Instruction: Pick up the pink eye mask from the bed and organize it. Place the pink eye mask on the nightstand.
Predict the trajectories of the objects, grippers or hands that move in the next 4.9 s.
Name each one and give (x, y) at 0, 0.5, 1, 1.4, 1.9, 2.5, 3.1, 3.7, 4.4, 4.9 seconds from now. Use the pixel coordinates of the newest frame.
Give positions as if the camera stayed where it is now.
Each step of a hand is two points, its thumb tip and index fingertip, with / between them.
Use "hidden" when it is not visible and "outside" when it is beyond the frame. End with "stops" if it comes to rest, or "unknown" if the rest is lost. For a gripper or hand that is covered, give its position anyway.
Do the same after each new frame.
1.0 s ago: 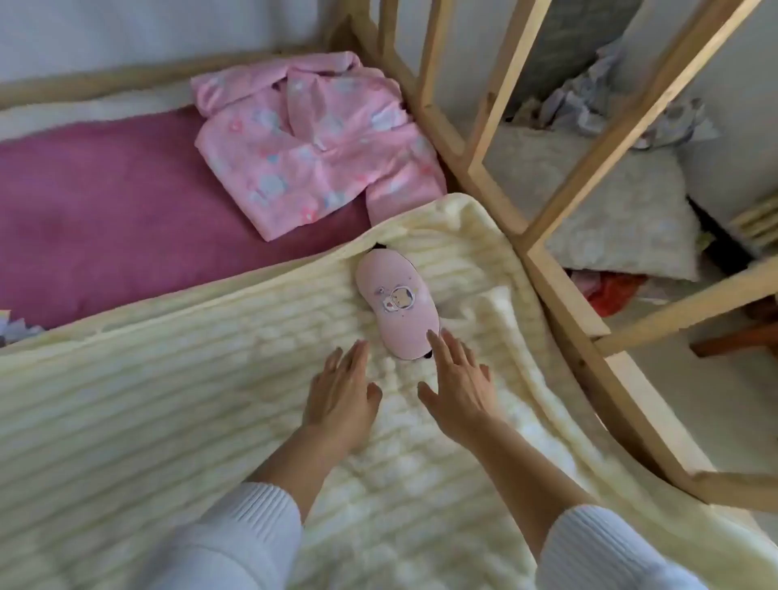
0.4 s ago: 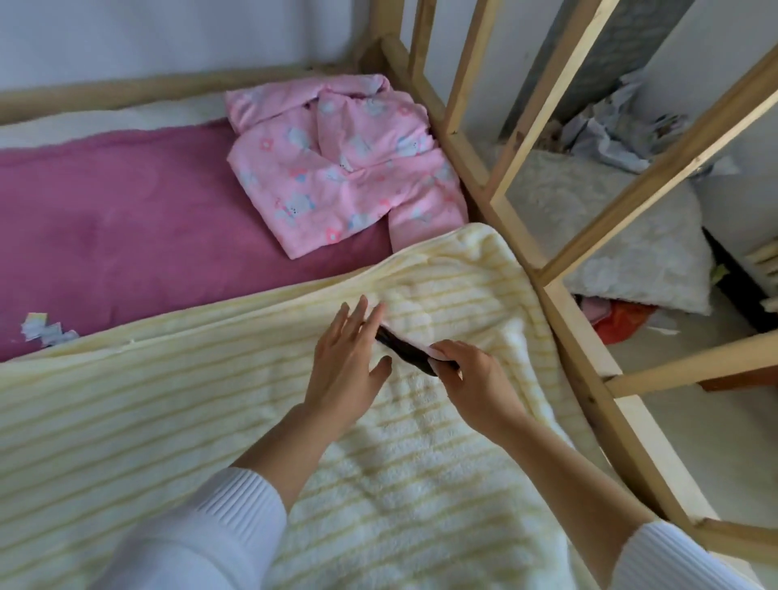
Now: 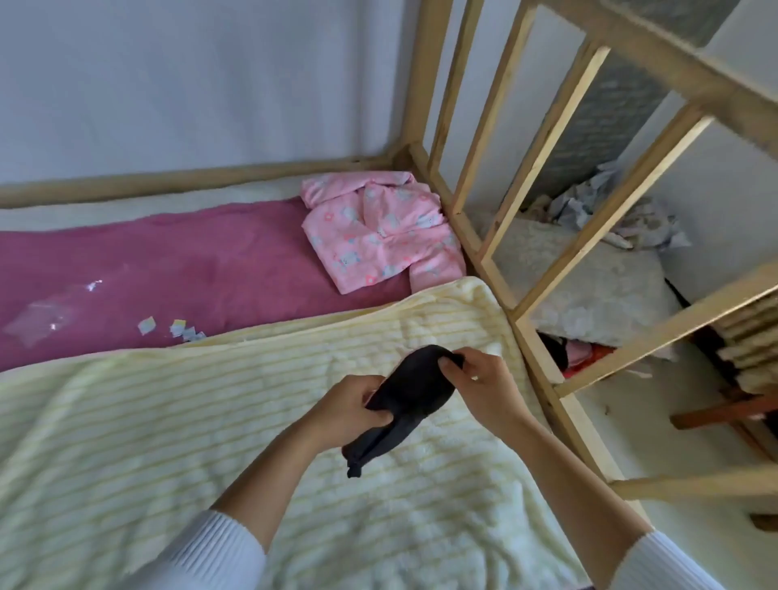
pink eye mask: (404, 397) (388, 526) outside outside hidden hidden hidden hidden hidden hidden
left hand: (389, 411)/(390, 415) (348, 483)/(379, 458) outside outside unknown
right hand: (442, 361)/(448, 380) (468, 509)/(428, 503) outside outside unknown

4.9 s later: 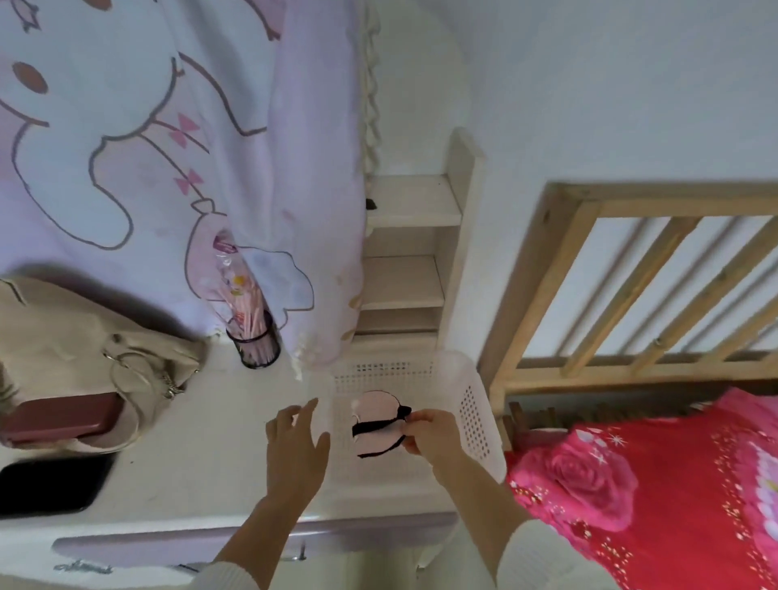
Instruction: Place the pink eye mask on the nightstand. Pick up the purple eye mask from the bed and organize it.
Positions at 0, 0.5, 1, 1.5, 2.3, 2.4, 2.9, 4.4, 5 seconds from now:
left hand: (325, 435)/(313, 401) (362, 406)/(363, 372) (737, 543)/(741, 521) outside outside outside outside outside (531, 585)/(543, 587)
right hand: (404, 433)/(402, 428) (430, 408)/(430, 400) outside outside outside outside outside outside outside

